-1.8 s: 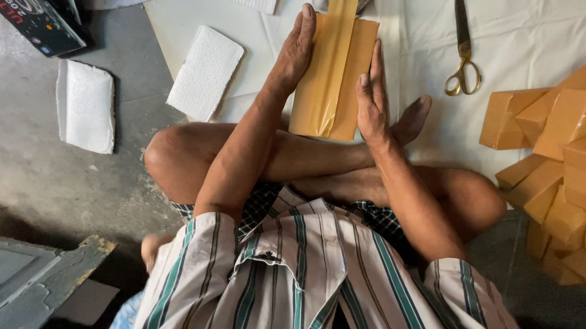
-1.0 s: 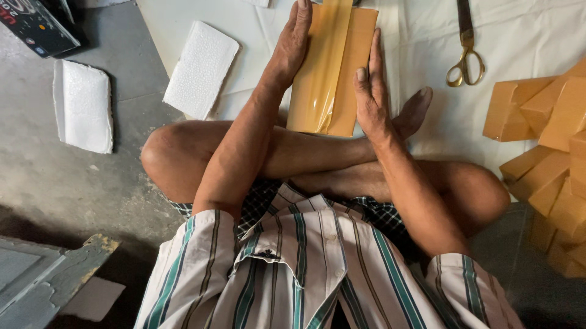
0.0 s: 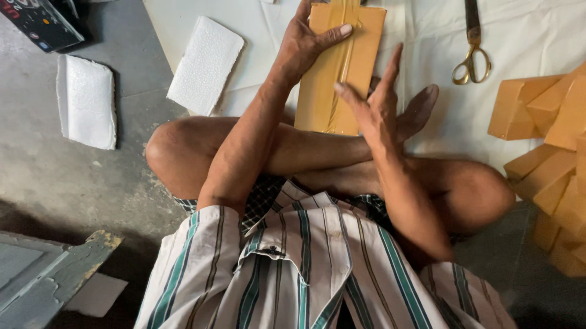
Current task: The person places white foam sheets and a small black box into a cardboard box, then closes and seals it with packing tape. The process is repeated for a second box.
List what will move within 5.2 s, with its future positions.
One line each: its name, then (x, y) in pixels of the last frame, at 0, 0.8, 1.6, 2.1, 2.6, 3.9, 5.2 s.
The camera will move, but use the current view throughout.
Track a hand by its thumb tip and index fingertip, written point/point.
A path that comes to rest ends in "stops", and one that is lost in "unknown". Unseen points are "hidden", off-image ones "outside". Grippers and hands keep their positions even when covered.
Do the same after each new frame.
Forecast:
taped brown cardboard box: (341, 69) (341, 75) (343, 79) (346, 84) (343, 74) (346, 96) (346, 106)
strip of brown packing tape: (337, 51) (339, 50) (340, 58) (346, 56) (339, 54) (349, 33) (347, 44)
left hand: (348, 27)/(332, 2) (325, 12)/(332, 16) (330, 16)/(332, 12) (332, 12)/(336, 23) (330, 9)/(335, 12) outside/(357, 16) outside/(349, 21)
right hand: (335, 85)/(402, 42) (345, 30)/outside (317, 130)/(391, 79) (338, 102)/(385, 63) (357, 25)/(415, 7) (350, 50)/(350, 46) (357, 70)/(353, 51)

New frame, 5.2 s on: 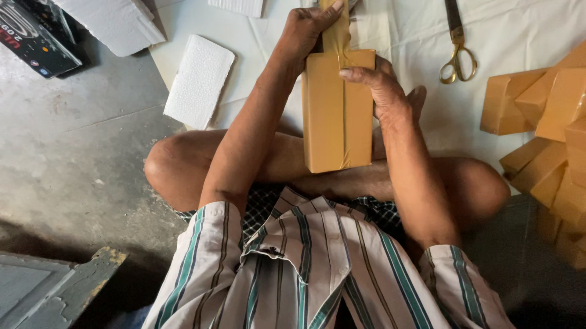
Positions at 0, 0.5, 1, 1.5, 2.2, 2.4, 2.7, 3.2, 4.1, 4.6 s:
taped brown cardboard box: (339, 111) (347, 114) (348, 122) (393, 85) (343, 130) (344, 126) (341, 127) (336, 125) (336, 153) (362, 200)
strip of brown packing tape: (336, 50) (344, 52) (338, 62) (336, 46) (338, 68) (336, 64) (342, 63) (334, 60) (328, 108) (354, 200)
left hand: (338, 3)/(337, 28) (336, 11)/(336, 19) (341, 66)/(336, 71) (304, 34)/(340, 65) (334, 84)/(342, 79) (334, 89)/(339, 79) (334, 59)/(341, 65) (346, 33)/(337, 54) (342, 85)/(344, 94) (370, 197)/(353, 199)
right hand: (346, 76)/(343, 57) (357, 74)/(351, 59) (390, 120)/(387, 71) (395, 143)/(420, 97) (389, 179)/(376, 166) (382, 123)/(389, 85) (348, 119)/(344, 96) (342, 113)/(340, 95) (409, 133)/(349, 122) (351, 216)/(376, 180)

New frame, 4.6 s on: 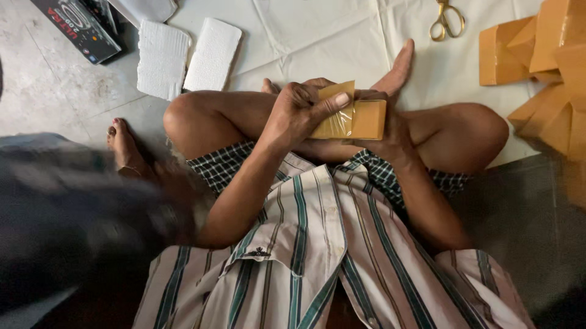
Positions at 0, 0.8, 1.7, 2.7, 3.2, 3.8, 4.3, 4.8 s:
taped brown cardboard box: (348, 119) (368, 148) (339, 147) (309, 144) (334, 135) (337, 143) (338, 140) (338, 133)
strip of brown packing tape: (336, 108) (360, 134) (342, 129) hidden hidden hidden hidden hidden
left hand: (348, 96)/(337, 112) (374, 134)/(367, 133) (337, 165)/(351, 137) (233, 138)/(244, 123) (290, 119)/(286, 109) (289, 114)/(294, 118) (266, 119)/(293, 108) (283, 125)/(288, 109)
right hand: (341, 139)/(358, 94) (371, 145)/(379, 125) (384, 166)/(363, 129) (349, 121)/(347, 106) (369, 120)/(380, 101) (292, 125)/(304, 85) (369, 101)/(390, 69) (276, 119)/(282, 86)

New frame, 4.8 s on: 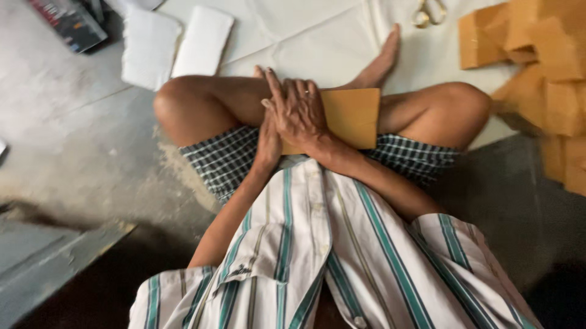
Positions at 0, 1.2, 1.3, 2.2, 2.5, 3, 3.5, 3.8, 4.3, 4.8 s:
taped brown cardboard box: (330, 121) (338, 130) (336, 127) (335, 121) (335, 121) (347, 125) (334, 134) (344, 125) (341, 138) (339, 134)
left hand: (274, 113)/(279, 98) (291, 98)/(290, 110) (292, 97)/(290, 108) (300, 114)/(293, 104) (301, 112)/(294, 105) (303, 116)/(302, 108) (291, 117)/(295, 91) (304, 128)/(285, 81) (289, 110)/(294, 93) (289, 107)/(297, 104)
right hand: (265, 106)/(271, 72) (338, 96)/(361, 63) (358, 90)/(381, 61) (324, 90)/(352, 56) (326, 92)/(346, 56) (383, 118)/(404, 85) (364, 167)/(369, 146) (411, 116)/(402, 89) (389, 113)/(382, 103) (315, 99)/(331, 64)

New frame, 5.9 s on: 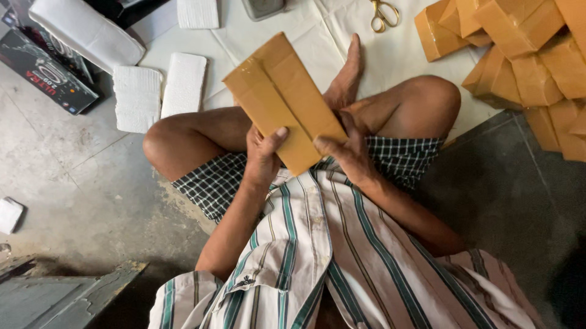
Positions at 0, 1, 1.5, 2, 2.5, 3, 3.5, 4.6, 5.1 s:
taped brown cardboard box: (286, 102) outside outside outside outside outside hidden hidden hidden
open brown cardboard box: hidden hidden hidden hidden hidden hidden outside (253, 52) (265, 57)
left hand: (285, 132)/(283, 113) (297, 127)/(304, 129) (299, 126)/(306, 127) (299, 128)/(308, 127) (296, 104)/(282, 105) (301, 101)/(285, 109) (302, 102)/(288, 108) (254, 104)/(241, 97) (294, 111)/(282, 112)
right hand: (324, 142)/(327, 120) outside outside outside (350, 93)/(346, 83) (358, 1)/outside outside (232, 119)/(228, 105) (296, 73)/(295, 66)

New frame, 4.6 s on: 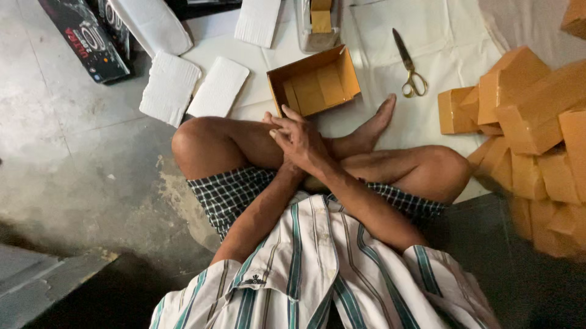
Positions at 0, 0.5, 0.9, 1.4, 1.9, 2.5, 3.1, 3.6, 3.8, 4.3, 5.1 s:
open brown cardboard box: (314, 82) (320, 89) (333, 98) (333, 98) (333, 98) (333, 98) (333, 98) (333, 98) (327, 94) (332, 101) (335, 100)
white foam sheet: (153, 22) (153, 22) (153, 22) (153, 22) (153, 22) (198, 9) (329, 167) (375, 105) (368, 101) (327, 102) (327, 101)
left hand: (298, 126)/(288, 116) (330, 143)/(317, 141) (268, 106)/(267, 105) (152, 26)/(141, 34) (172, 34)/(131, 34) (190, 15)/(182, 10) (313, 156)/(320, 139) (291, 112)/(276, 98) (289, 110)/(284, 105) (289, 113)/(284, 113) (294, 113)/(289, 111)
right hand: (276, 133)/(277, 120) (343, 112)/(345, 106) (361, 123)/(356, 102) (362, 141)/(356, 142) (361, 137)/(357, 141) (359, 137)/(357, 136) (371, 169)/(371, 156) (408, 119)/(416, 118) (400, 114)/(407, 112) (350, 104)/(361, 101) (312, 115)/(321, 96)

